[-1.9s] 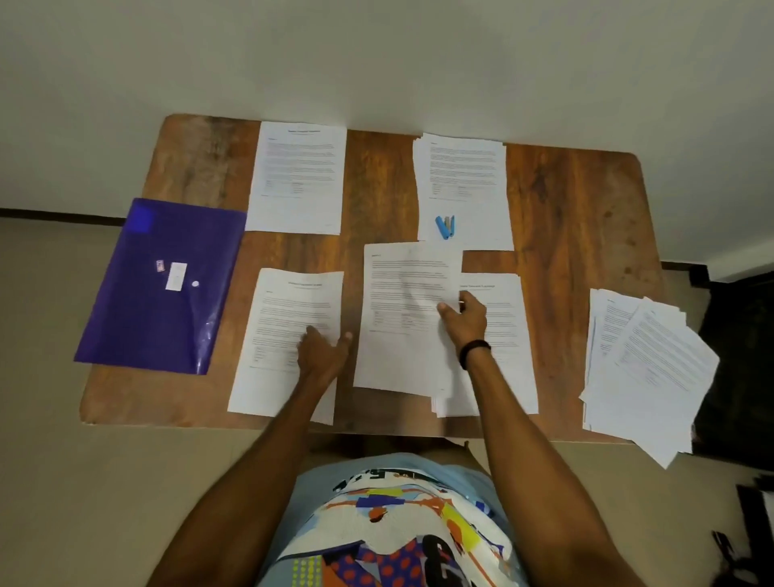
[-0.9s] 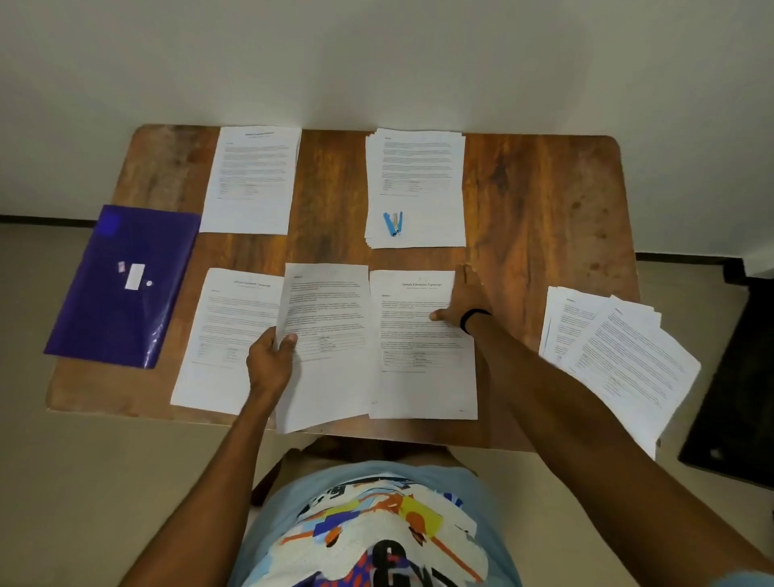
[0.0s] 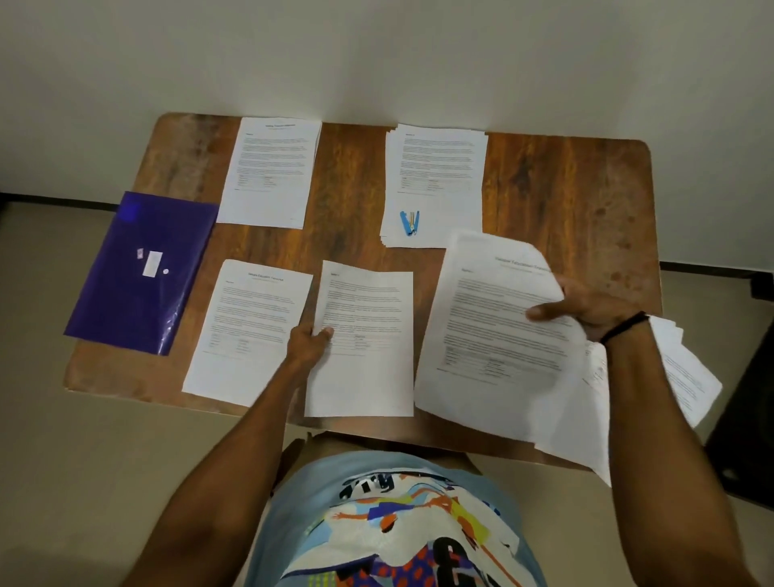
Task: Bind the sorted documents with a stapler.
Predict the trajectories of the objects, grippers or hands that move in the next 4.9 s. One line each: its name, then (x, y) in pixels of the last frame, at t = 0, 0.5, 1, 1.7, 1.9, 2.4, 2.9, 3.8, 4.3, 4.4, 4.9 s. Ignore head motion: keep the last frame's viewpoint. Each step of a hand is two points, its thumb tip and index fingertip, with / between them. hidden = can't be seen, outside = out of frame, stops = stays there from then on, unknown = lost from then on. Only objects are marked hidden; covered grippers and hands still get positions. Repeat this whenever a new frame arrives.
printed document with title page: (498, 336) (402, 326) (381, 342) (384, 327) (397, 335) (375, 340) (317, 340) (261, 332) (241, 301) (247, 279) (277, 263)
printed paper sheet: (362, 341) (334, 345) hidden hidden hidden hidden hidden hidden hidden hidden hidden
left hand: (333, 329)/(327, 322) (336, 307)/(341, 308) (348, 326)/(354, 327) (345, 317)/(350, 311) (326, 322)/(326, 314) (244, 341)/(199, 326) (244, 346)/(197, 332) (213, 334)/(217, 326) (183, 289)/(193, 270) (190, 285)/(196, 270) (227, 279)/(227, 262)
right hand: (528, 321)/(501, 297) (418, 306)/(407, 280) (381, 310)/(398, 282) (406, 327)/(401, 313) (413, 338)/(411, 320) (384, 350)/(377, 328) (324, 352)/(323, 329) (264, 320)/(320, 318) (277, 290)/(281, 285) (279, 290)/(284, 272) (310, 282)/(322, 270)

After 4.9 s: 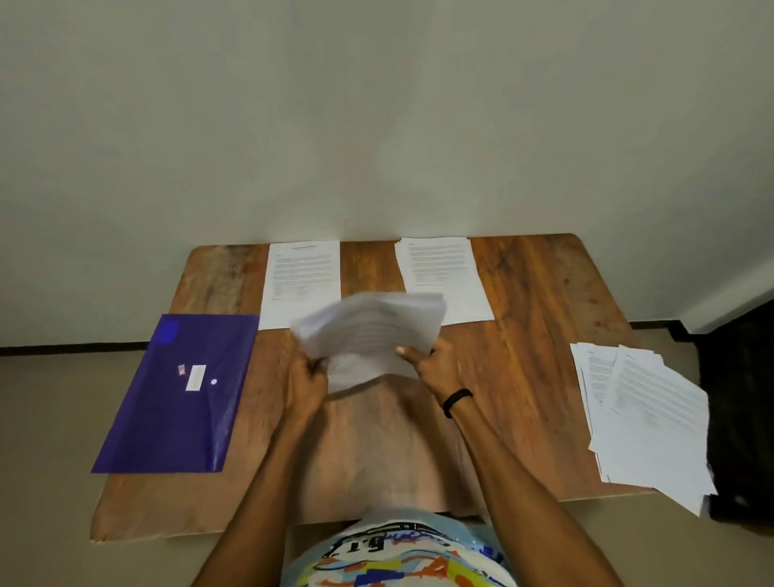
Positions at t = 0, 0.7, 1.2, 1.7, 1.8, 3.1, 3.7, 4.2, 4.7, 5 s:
printed document with title page: (369, 339) (381, 363) (381, 366) (377, 369) (381, 371) (376, 360) (372, 355) (375, 347) (367, 362) (368, 367)
left hand: (329, 357)/(323, 345) (350, 380)/(372, 378) (340, 380)/(352, 376) (309, 285)/(327, 286) (316, 277)/(326, 285) (340, 370)/(335, 362) (336, 358)/(355, 346) (324, 359)/(329, 354) (301, 280)/(310, 285) (296, 277)/(305, 291)
right hand: (400, 350)/(406, 339) (413, 381)/(414, 373) (412, 382)/(412, 376) (411, 362)/(398, 352) (410, 358)/(396, 349) (403, 373)/(408, 360) (403, 370)/(406, 358) (404, 363)/(401, 345) (398, 367)/(383, 346) (393, 361)/(381, 349)

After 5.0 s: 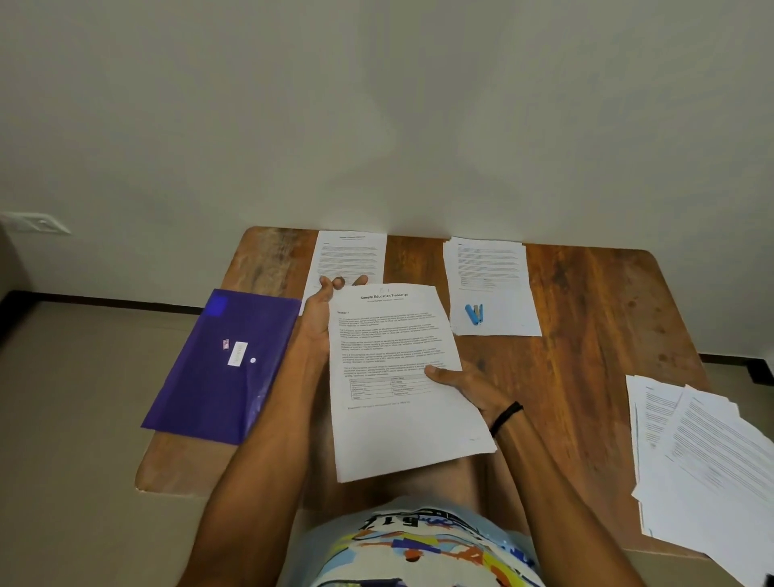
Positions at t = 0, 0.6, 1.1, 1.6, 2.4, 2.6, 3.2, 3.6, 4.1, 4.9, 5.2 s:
printed document with title page: (399, 375) (395, 370) (406, 347) (408, 358) (404, 372) (402, 372) (398, 352) (396, 317) (406, 329) (374, 348) (372, 348)
small blue stapler: (474, 315) (474, 315) (474, 315) (474, 315) (474, 315) (474, 315) (474, 315) (472, 308) (469, 298) (449, 284) (450, 287)
left hand: (338, 274)/(346, 289) (337, 272)/(352, 284) (364, 340)/(369, 331) (363, 363)/(363, 359) (342, 259)/(350, 285) (338, 258)/(352, 283) (373, 300)/(373, 297) (379, 283)/(375, 290) (389, 287)/(384, 293) (395, 304)/(389, 305) (393, 303)/(389, 304)
right hand: (426, 372)/(415, 357) (415, 372)/(408, 351) (429, 364)/(439, 348) (433, 379)/(437, 367) (432, 371)/(423, 350) (429, 366)/(425, 348) (422, 355)/(421, 351) (465, 309)/(477, 308) (466, 296)/(470, 299) (437, 297)/(434, 271) (439, 300)/(435, 272)

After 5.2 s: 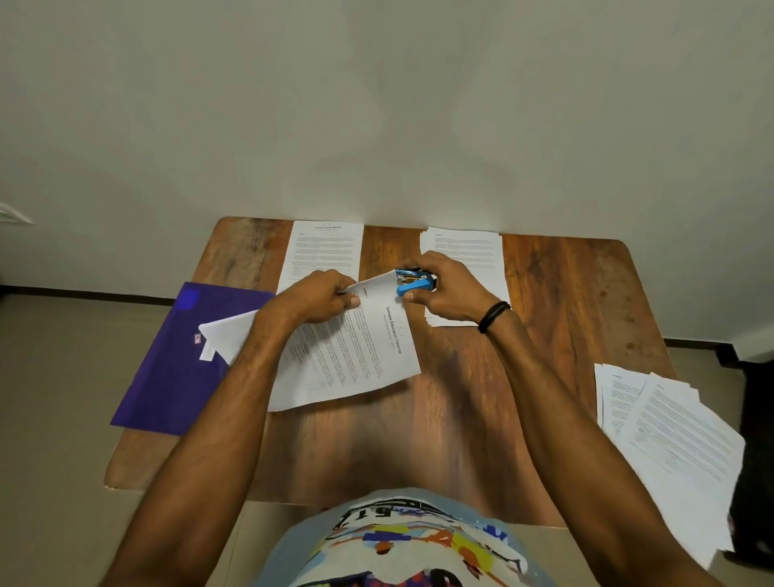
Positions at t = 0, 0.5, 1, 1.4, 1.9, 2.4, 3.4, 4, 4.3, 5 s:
printed document with title page: (339, 344) (334, 348) (334, 347) (336, 347) (333, 349) (332, 354) (335, 359) (354, 355) (369, 361) (396, 328)
small blue stapler: (416, 282) (416, 277) (423, 284) (410, 292) (407, 294) (407, 298) (410, 302) (429, 409) (437, 421) (437, 421)
left hand: (359, 299)/(356, 300) (352, 302)/(349, 305) (355, 304)/(353, 304) (361, 307)/(358, 305) (359, 309)/(355, 305) (361, 315)/(358, 307) (367, 321)/(362, 312) (338, 310)/(338, 319) (339, 308)/(341, 305) (381, 330)/(374, 320)
right hand: (405, 295)/(402, 267) (424, 261)/(406, 270) (408, 288)/(412, 284) (394, 303)/(407, 285) (388, 303)/(405, 282) (389, 308)/(398, 295) (393, 315)/(402, 303) (415, 413)/(439, 401) (421, 363)/(415, 368) (433, 325)/(430, 324)

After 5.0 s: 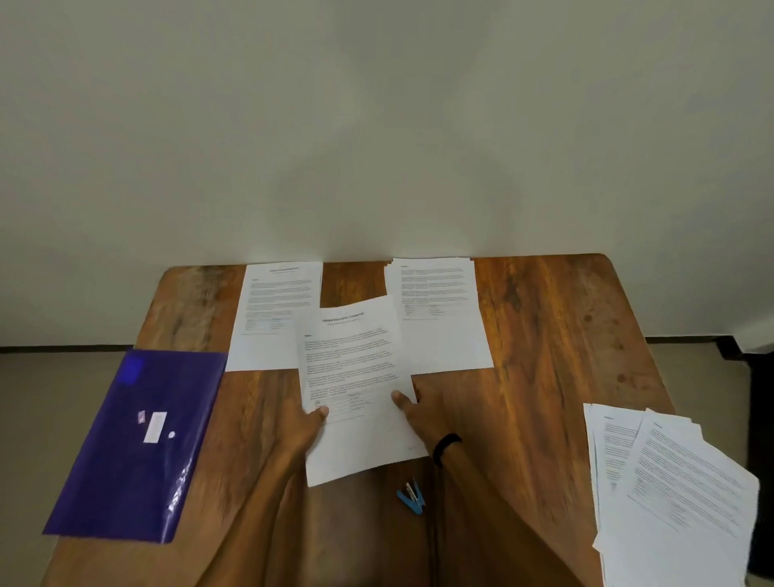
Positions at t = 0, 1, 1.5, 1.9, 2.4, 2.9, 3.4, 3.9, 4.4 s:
printed document with title page: (358, 387) (353, 327) stops
thick stack of printed papers: (439, 313) (431, 310) (485, 314) (530, 318) stops
loose pile of printed papers: (671, 499) (671, 499) (671, 499) (671, 499) (672, 514) (623, 483) (607, 473) (611, 496) (526, 485)
left hand: (333, 404)/(327, 390) (407, 343)/(391, 323) unknown
right hand: (393, 391)/(391, 389) (451, 353)/(474, 346) unknown

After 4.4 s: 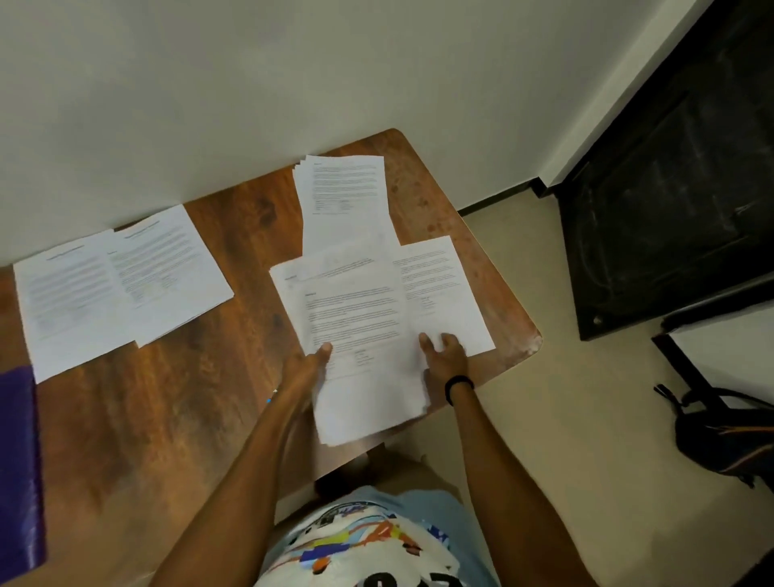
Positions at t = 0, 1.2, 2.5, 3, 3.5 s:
small blue stapler: (271, 397) hidden (221, 270) stops
loose pile of printed papers: (360, 339) (190, 362) (166, 413) (193, 413) (191, 408)
left hand: (333, 345)/(331, 340) (177, 400)/(170, 373) (126, 436)/(131, 429) (153, 423)/(156, 417) (145, 425)/(153, 422)
right hand: (415, 336)/(439, 338) (301, 395)/(313, 376) (191, 308)/(210, 276) (221, 312)/(223, 328) (220, 372)/(233, 366)

